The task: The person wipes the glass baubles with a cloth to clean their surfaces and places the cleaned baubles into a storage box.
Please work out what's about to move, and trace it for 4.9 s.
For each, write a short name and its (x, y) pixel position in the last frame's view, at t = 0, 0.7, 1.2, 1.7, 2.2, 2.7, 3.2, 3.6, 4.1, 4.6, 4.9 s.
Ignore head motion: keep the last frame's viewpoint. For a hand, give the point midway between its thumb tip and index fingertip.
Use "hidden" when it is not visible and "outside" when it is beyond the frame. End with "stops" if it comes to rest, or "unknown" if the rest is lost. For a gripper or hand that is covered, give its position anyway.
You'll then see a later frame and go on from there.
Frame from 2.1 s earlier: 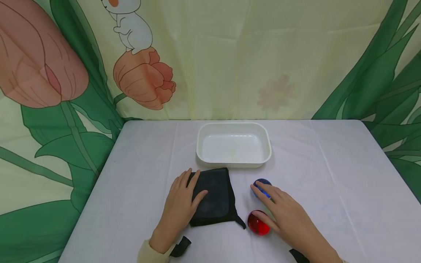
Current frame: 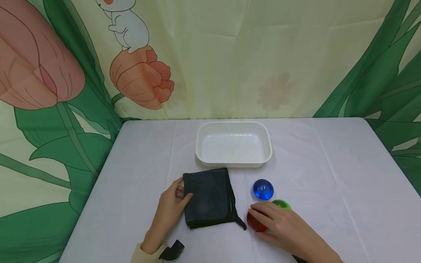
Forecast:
dark gray cleaning cloth: (209, 197) (209, 198) (212, 198) (216, 196) (222, 195) (225, 190) stops
red glass bauble: (258, 220) (257, 208) (254, 200) (244, 192) (239, 187) (240, 185) (239, 185) (238, 185) stops
left hand: (189, 186) (192, 189) (199, 186) (207, 181) (218, 179) (221, 184) (229, 189) (233, 187) (235, 189) (233, 186) (232, 186)
right hand: (255, 227) (253, 214) (251, 204) (242, 195) (237, 188) (239, 185) (238, 186) (236, 185) (236, 184) (236, 182) (239, 181)

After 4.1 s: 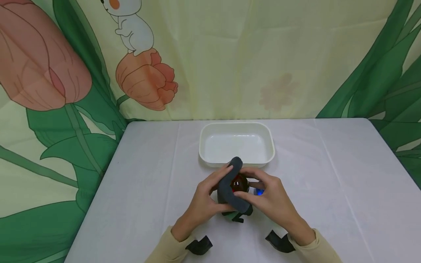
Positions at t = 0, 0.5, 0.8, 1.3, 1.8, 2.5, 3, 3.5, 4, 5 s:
red glass bauble: (239, 184) (238, 183) (238, 182) (233, 183) (231, 181) stops
left hand: (237, 188) (236, 186) (235, 186) (230, 185) (229, 184) (231, 183) (228, 181) (230, 181) stops

